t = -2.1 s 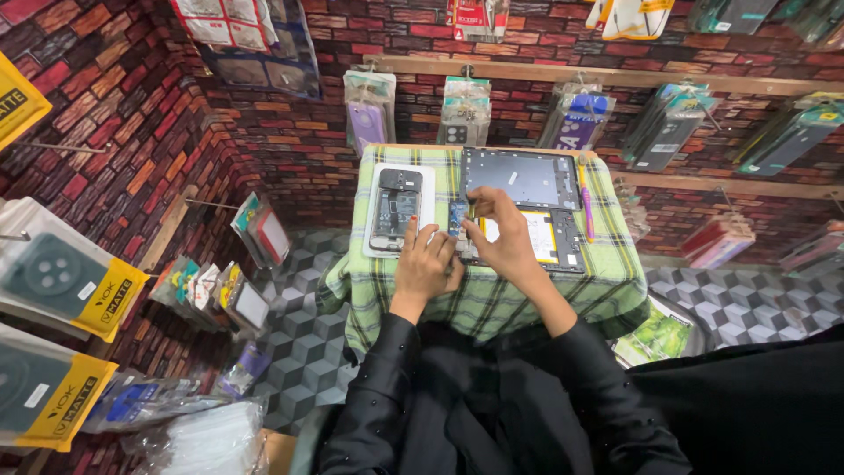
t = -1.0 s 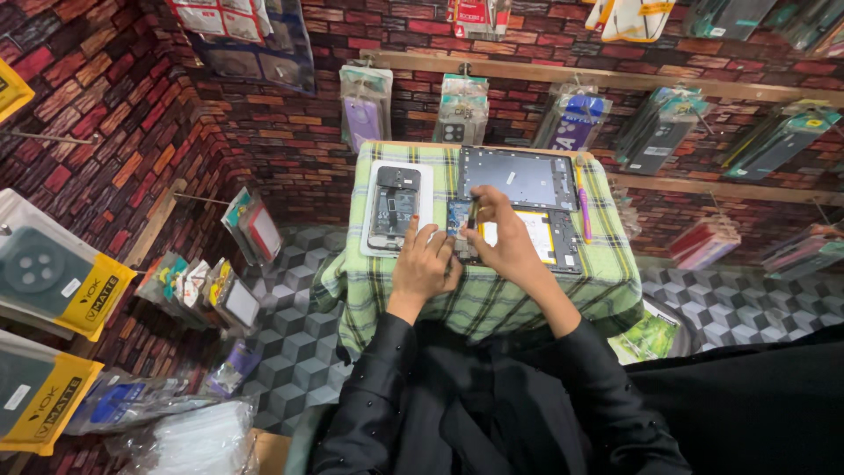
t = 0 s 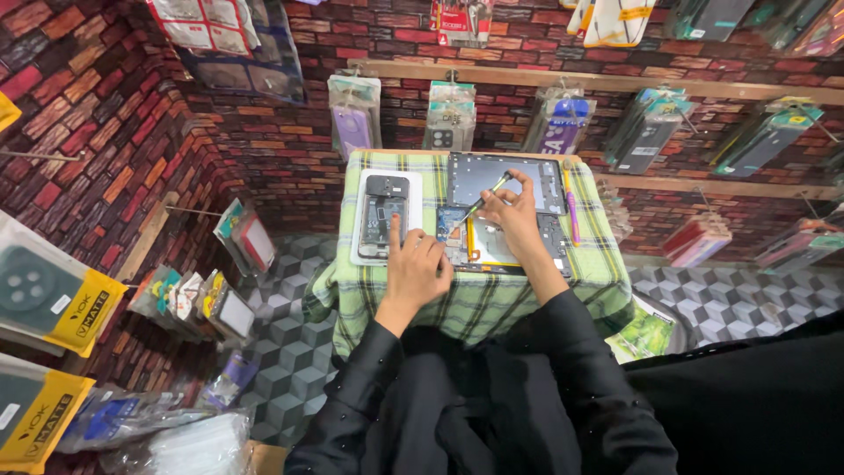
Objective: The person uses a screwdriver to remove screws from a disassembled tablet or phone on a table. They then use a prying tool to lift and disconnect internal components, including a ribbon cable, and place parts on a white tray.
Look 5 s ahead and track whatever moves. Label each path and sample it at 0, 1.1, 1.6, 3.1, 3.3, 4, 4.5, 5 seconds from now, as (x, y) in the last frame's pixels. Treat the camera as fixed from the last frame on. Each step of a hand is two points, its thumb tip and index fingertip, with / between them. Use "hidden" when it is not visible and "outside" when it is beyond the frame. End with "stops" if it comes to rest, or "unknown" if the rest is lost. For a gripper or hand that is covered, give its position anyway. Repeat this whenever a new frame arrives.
green and black precision screwdriver: (481, 202) (526, 183) (491, 189) (485, 195) (464, 202) stops
left hand: (445, 253)/(441, 246) (469, 191)/(473, 164) (440, 287)/(448, 265) (437, 299)/(446, 269) stops
right hand: (485, 195)/(507, 173) (524, 181)/(548, 175) (498, 184)/(514, 163) (480, 198)/(503, 164) (460, 213)/(476, 171) (460, 211)/(484, 173) (454, 216)/(474, 180) (457, 213)/(477, 176)

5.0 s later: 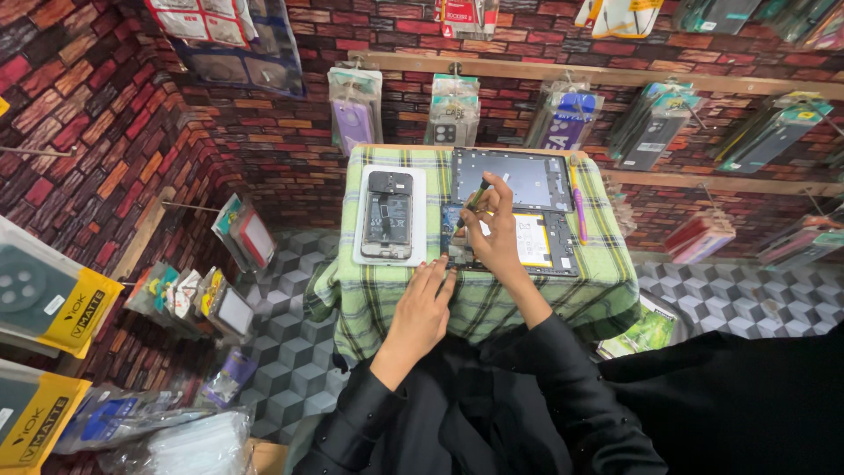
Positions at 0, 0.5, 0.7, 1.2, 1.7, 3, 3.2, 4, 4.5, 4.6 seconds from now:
right hand: (465, 212)/(486, 174) (464, 215)/(485, 177) (461, 214)/(478, 173) (446, 213)/(458, 175) (456, 215)/(475, 177) (465, 224)/(490, 183) (473, 222)/(499, 180) stops

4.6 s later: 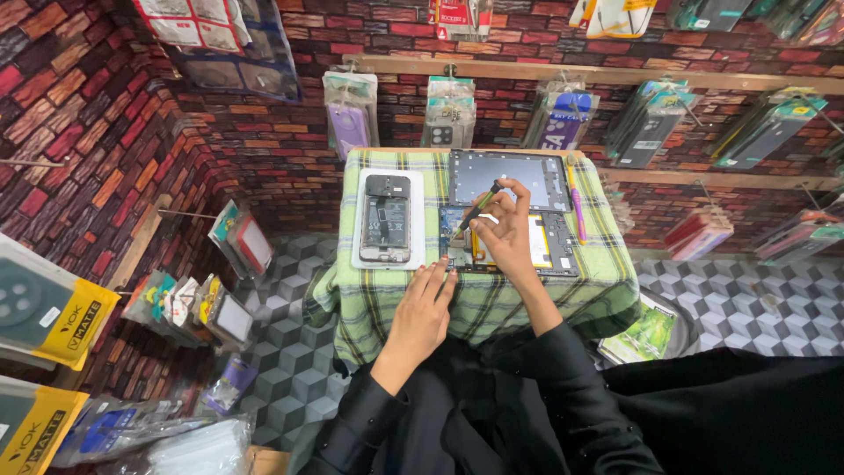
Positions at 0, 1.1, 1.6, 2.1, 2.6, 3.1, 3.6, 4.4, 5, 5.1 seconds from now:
green and black precision screwdriver: (477, 210) (494, 208) (499, 209) (510, 206) (498, 208) (484, 208) (471, 204) (473, 207) (477, 205) (481, 203)
right hand: (472, 222)/(499, 182) (491, 215)/(523, 179) (494, 211)/(525, 182) (500, 208)/(536, 181) (488, 215)/(522, 182) (467, 219)/(504, 185) (454, 219)/(487, 178) (454, 221)/(488, 184) (458, 219)/(495, 181) (467, 211)/(508, 179)

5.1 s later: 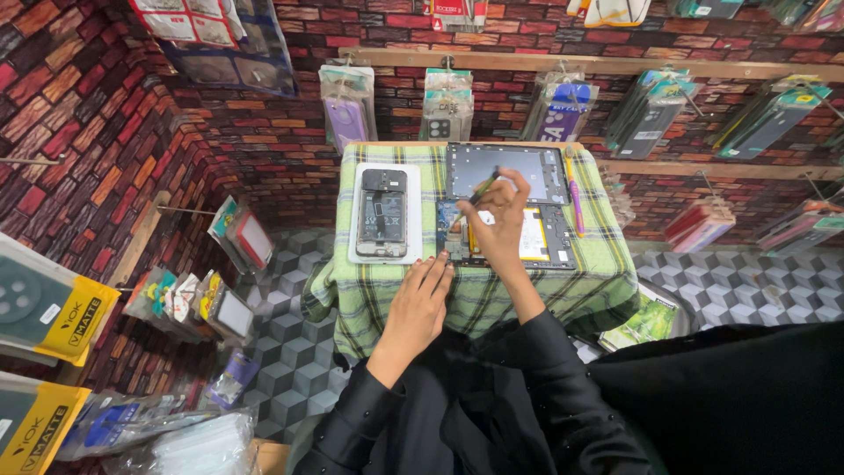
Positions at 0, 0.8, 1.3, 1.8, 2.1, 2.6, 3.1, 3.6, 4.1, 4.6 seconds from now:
green and black precision screwdriver: (476, 195) (516, 187) (512, 188) (509, 189) (508, 187) (524, 197) (525, 196) (524, 197) (518, 197) (516, 197)
small silver metal shield plate: (456, 249) (456, 249) (456, 249) (456, 249) (456, 249) (456, 249) (464, 245) (463, 231) hidden hidden
left hand: (439, 302)/(449, 265) (440, 301)/(450, 264) (441, 302)/(450, 265) (441, 301)/(450, 265) (441, 301)/(450, 265) (454, 282)/(460, 256) (469, 263)/(476, 244) (458, 232)/(461, 220) (417, 216)/(418, 204) (430, 225)/(429, 205)
right hand: (462, 204)/(503, 170) (504, 188)/(526, 187) (501, 189)/(522, 184) (503, 188)/(526, 183) (503, 187)/(525, 181) (542, 190)/(565, 190) (540, 190)/(562, 190) (539, 189)/(561, 188) stops

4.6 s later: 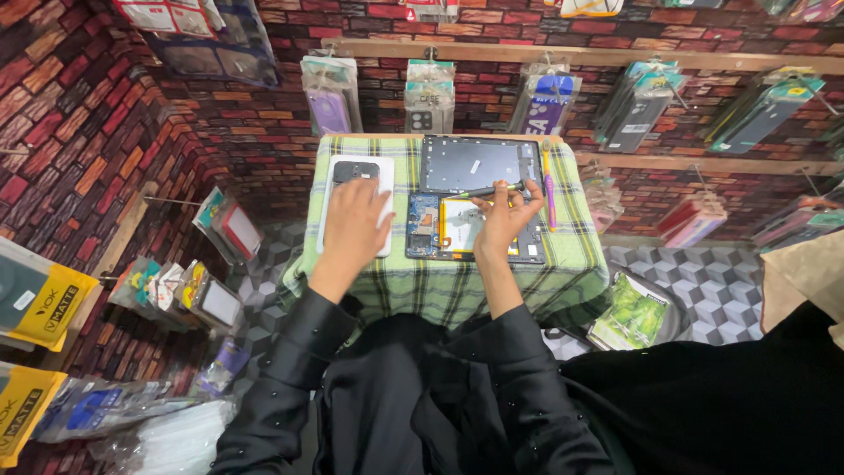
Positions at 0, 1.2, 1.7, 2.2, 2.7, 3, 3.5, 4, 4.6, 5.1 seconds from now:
left hand: (392, 218)/(391, 198) (416, 235)/(432, 215) (427, 236)/(436, 227) (429, 232)/(429, 230) (428, 226)/(432, 224) (427, 225)/(431, 224) (430, 226)/(433, 225) stops

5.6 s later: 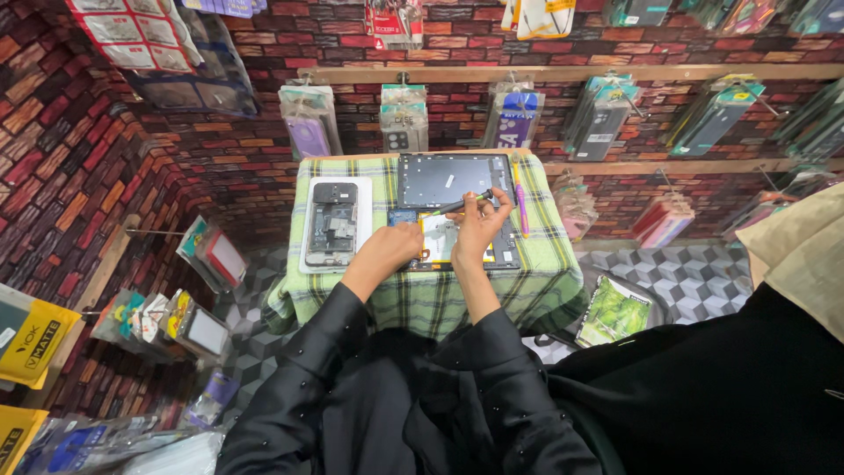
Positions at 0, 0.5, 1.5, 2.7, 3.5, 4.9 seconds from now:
blue circuit board: (402, 219) (402, 219) (402, 219) (408, 232) (403, 231) (333, 205)
left hand: (408, 243)/(408, 241) (419, 248)/(410, 245) (417, 250)/(415, 247) (396, 248)/(409, 236) (398, 254)/(408, 235) (326, 212)/(326, 194)

